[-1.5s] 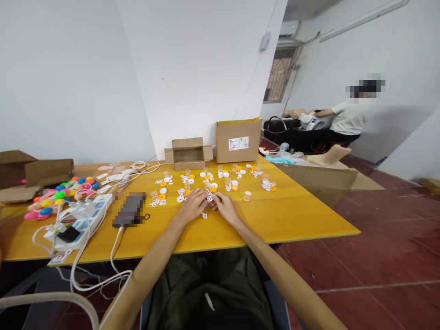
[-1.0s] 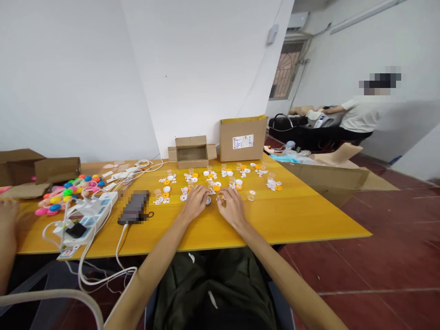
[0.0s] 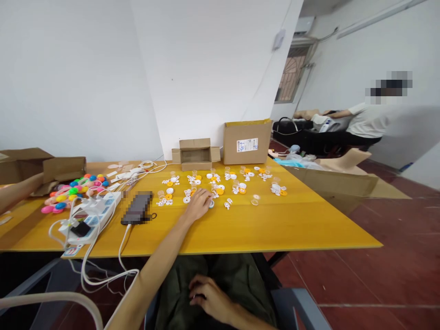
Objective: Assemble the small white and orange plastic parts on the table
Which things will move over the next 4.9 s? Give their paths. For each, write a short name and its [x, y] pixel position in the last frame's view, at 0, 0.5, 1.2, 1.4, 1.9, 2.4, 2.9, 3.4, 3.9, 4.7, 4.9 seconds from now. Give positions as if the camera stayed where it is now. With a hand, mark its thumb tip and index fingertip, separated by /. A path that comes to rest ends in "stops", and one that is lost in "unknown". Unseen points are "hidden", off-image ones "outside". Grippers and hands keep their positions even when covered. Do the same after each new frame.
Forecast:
small flat white plastic piece: [210, 239] [210, 252] [223, 204] [225, 205] hidden hidden hidden hidden hidden hidden hidden
left hand: [210, 198]/[213, 200] [213, 206]/[216, 202] [209, 207]/[215, 201] [210, 207]/[216, 201] stops
right hand: [189, 305]/[185, 304] [211, 253]/[202, 254] [221, 208]/[219, 202] [223, 206]/[221, 207] [226, 204]/[225, 205] [213, 205]/[209, 207] [214, 205]/[210, 207] [215, 205]/[211, 206] [216, 204]/[210, 206] [218, 203]/[213, 203] [220, 203]/[213, 203]

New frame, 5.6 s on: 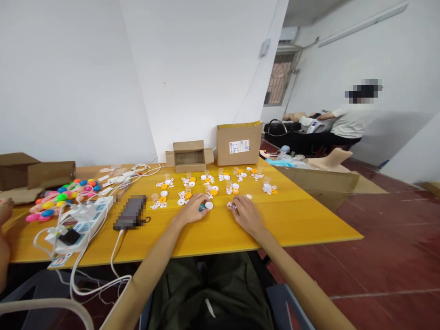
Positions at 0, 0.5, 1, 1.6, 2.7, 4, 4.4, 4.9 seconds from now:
left hand: [207, 209]/[210, 205] [209, 211]/[211, 207] [209, 211]/[213, 207] [208, 210]/[212, 207] [200, 195]/[204, 199] [197, 196]/[203, 196] [198, 196]/[203, 196] [198, 205]/[203, 201]
right hand: [230, 205]/[229, 205] [230, 207]/[224, 209] [233, 206]/[226, 205] [228, 208]/[222, 206] [222, 211]/[217, 208] [202, 207]/[200, 208] [204, 206]/[201, 210] [207, 203]/[205, 206]

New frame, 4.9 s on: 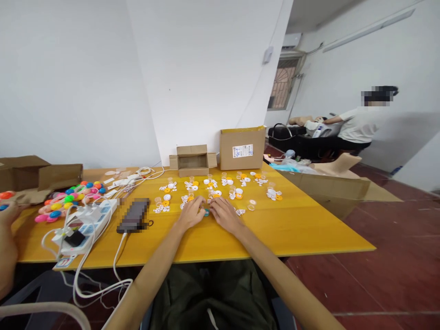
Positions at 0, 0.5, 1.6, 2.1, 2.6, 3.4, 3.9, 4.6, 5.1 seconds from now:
left hand: [201, 210]/[206, 205] [203, 207]/[205, 210] [207, 213]/[206, 213] stops

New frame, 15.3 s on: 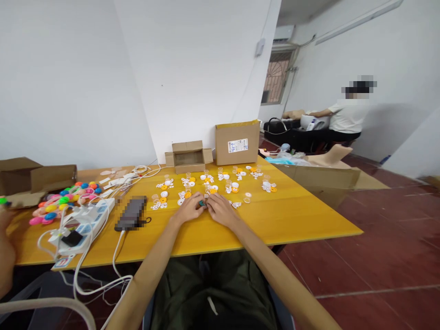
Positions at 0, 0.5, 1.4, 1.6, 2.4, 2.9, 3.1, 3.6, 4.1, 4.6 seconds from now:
right hand: [207, 205]/[203, 207] [208, 205]/[205, 208] [208, 208]/[203, 209] [208, 208]/[204, 207] [218, 200]/[211, 199] [213, 205]/[206, 205] stops

